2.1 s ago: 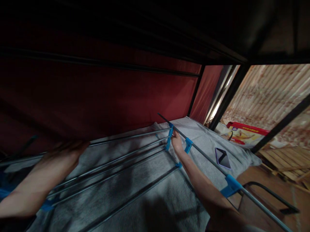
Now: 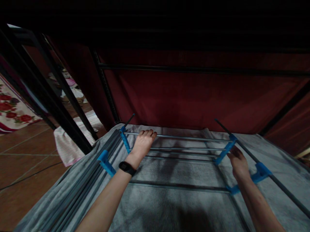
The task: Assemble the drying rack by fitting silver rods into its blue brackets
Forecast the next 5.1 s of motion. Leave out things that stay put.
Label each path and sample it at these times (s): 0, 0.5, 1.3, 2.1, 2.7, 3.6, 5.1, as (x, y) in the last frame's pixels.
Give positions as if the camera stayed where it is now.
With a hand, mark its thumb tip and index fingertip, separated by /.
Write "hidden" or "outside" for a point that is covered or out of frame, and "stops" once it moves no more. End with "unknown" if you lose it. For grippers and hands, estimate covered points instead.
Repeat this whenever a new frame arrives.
left hand: (150, 138)/(156, 135) (149, 138)/(155, 135) (121, 135)/(120, 135) (124, 134)/(119, 135) (133, 137)/(130, 132) (132, 148)/(129, 147) (133, 145)/(130, 143)
right hand: (227, 152)/(229, 145) (226, 152)/(229, 145) (226, 152)/(228, 146) (225, 152)/(227, 144) (224, 157)/(232, 149) (162, 147)/(159, 147) (161, 148)/(160, 149)

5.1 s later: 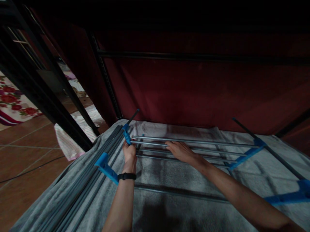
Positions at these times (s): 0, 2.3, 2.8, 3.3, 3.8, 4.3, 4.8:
silver rod: (186, 141) (186, 139) (187, 142) (190, 176) (181, 181) (194, 171) (193, 183)
silver rod: (185, 148) (185, 147) (189, 149) (191, 154) stops
right hand: (167, 149)/(166, 149) (166, 147)/(161, 143) (165, 154)/(158, 148) (184, 181)/(177, 179) (205, 187)/(198, 181) (212, 175)/(206, 172) (216, 188)/(210, 185)

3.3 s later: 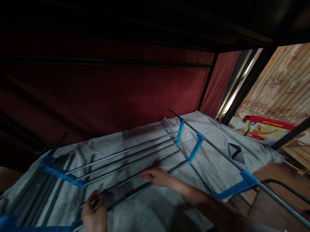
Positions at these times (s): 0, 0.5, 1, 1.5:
silver rod: (145, 171) (145, 178) (152, 162) (149, 173)
right hand: (144, 177)/(138, 180) (164, 170)/(159, 168) (164, 158)/(161, 158) (165, 167)/(161, 168)

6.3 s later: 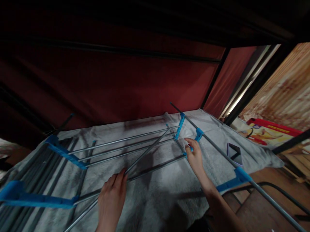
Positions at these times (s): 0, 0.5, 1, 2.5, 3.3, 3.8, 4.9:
silver rod: (130, 169) (135, 149) (134, 142) (132, 137) (132, 125) (130, 124) (134, 131)
drying rack frame with blue brackets: (144, 171) (144, 171) (144, 171) (144, 171) (148, 163) (150, 162) (141, 167)
left hand: (125, 177)/(124, 169) (132, 153)/(132, 148) (135, 145)/(135, 140) (132, 140)/(136, 134) (127, 129)/(134, 123) (128, 127)/(135, 123) (129, 134)/(136, 129)
right hand: (187, 147)/(185, 141) (181, 133)/(184, 124) (179, 127)/(182, 117) (179, 127)/(181, 118) (179, 128)/(182, 117) (178, 127)/(182, 117) (175, 136)/(177, 127)

